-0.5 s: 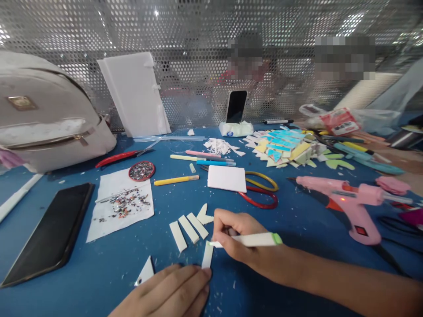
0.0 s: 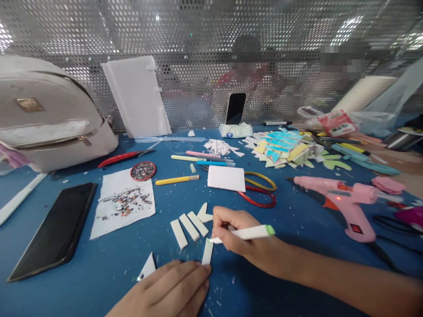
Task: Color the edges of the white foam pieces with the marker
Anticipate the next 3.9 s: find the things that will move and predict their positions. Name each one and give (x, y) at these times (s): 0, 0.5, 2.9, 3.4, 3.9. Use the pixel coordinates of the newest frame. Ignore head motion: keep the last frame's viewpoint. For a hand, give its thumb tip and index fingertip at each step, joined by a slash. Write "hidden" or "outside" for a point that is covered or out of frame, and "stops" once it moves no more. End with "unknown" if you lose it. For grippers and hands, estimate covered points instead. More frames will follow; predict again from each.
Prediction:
right hand: (212, 229)/(230, 239) (218, 219)/(227, 233) (212, 230)/(230, 254) (212, 232)/(228, 250) (212, 232)/(227, 250)

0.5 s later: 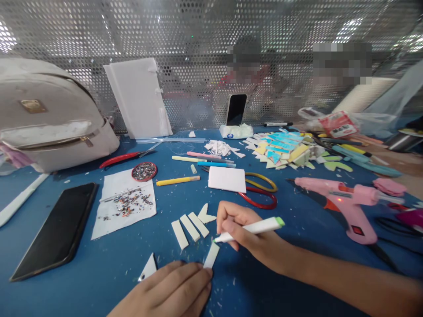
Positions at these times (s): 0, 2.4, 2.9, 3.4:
white marker with green end: (249, 231) (243, 239) stops
right hand: (219, 219)/(228, 234) (213, 231)/(231, 255) (213, 233)/(229, 251) (213, 233)/(228, 251)

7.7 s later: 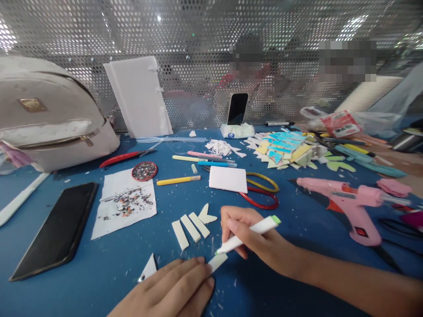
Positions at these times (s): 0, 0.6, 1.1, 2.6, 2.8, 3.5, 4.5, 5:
white marker with green end: (248, 235) (244, 248) (245, 249) (245, 244) (244, 242) (241, 239) (242, 240) (249, 232)
white rectangular foam strip: (216, 262) (214, 264) (213, 264) (214, 264) (213, 264) (213, 263) (207, 255) (207, 256)
right hand: (222, 219)/(229, 243) (218, 242)/(232, 256) (218, 243)/(236, 256) (215, 233)/(232, 256) (215, 232)/(232, 255) (215, 230)/(230, 251) (214, 230)/(228, 246) (224, 216)/(224, 228)

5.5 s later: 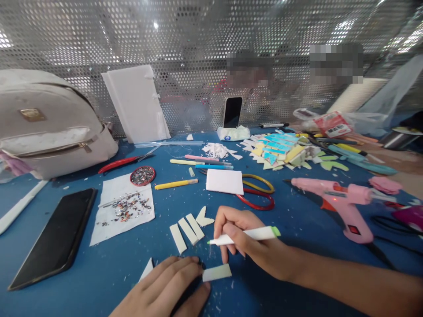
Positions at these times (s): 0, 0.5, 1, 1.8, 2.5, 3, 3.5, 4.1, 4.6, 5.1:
white marker with green end: (245, 236) (249, 260) (250, 263) (246, 258) (244, 261) (241, 262) (239, 263) (243, 266) stops
white rectangular foam strip: (217, 273) (211, 286) (204, 287) (208, 288) (208, 286) (207, 287) (207, 288) (208, 291) stops
left hand: (194, 308)/(210, 282) (189, 301)/(205, 271) (214, 316)/(197, 270) (195, 277)/(199, 278) (196, 277)/(198, 278) (197, 278)/(199, 277) stops
right hand: (219, 224)/(220, 241) (226, 256)/(227, 264) (225, 260)/(231, 271) (216, 261)/(235, 274) (212, 261)/(231, 276) (213, 267)/(232, 276) (214, 271)/(233, 277) (216, 279)/(233, 283) (216, 285)/(235, 285) (215, 283)/(235, 285)

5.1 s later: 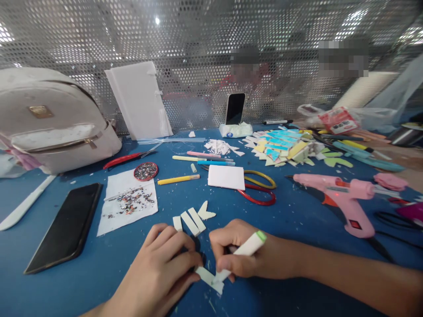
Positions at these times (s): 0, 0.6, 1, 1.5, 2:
right hand: (216, 269)/(236, 274) (214, 256)/(233, 269) (213, 254)/(235, 269) (212, 250)/(232, 267) (211, 247)/(233, 265)

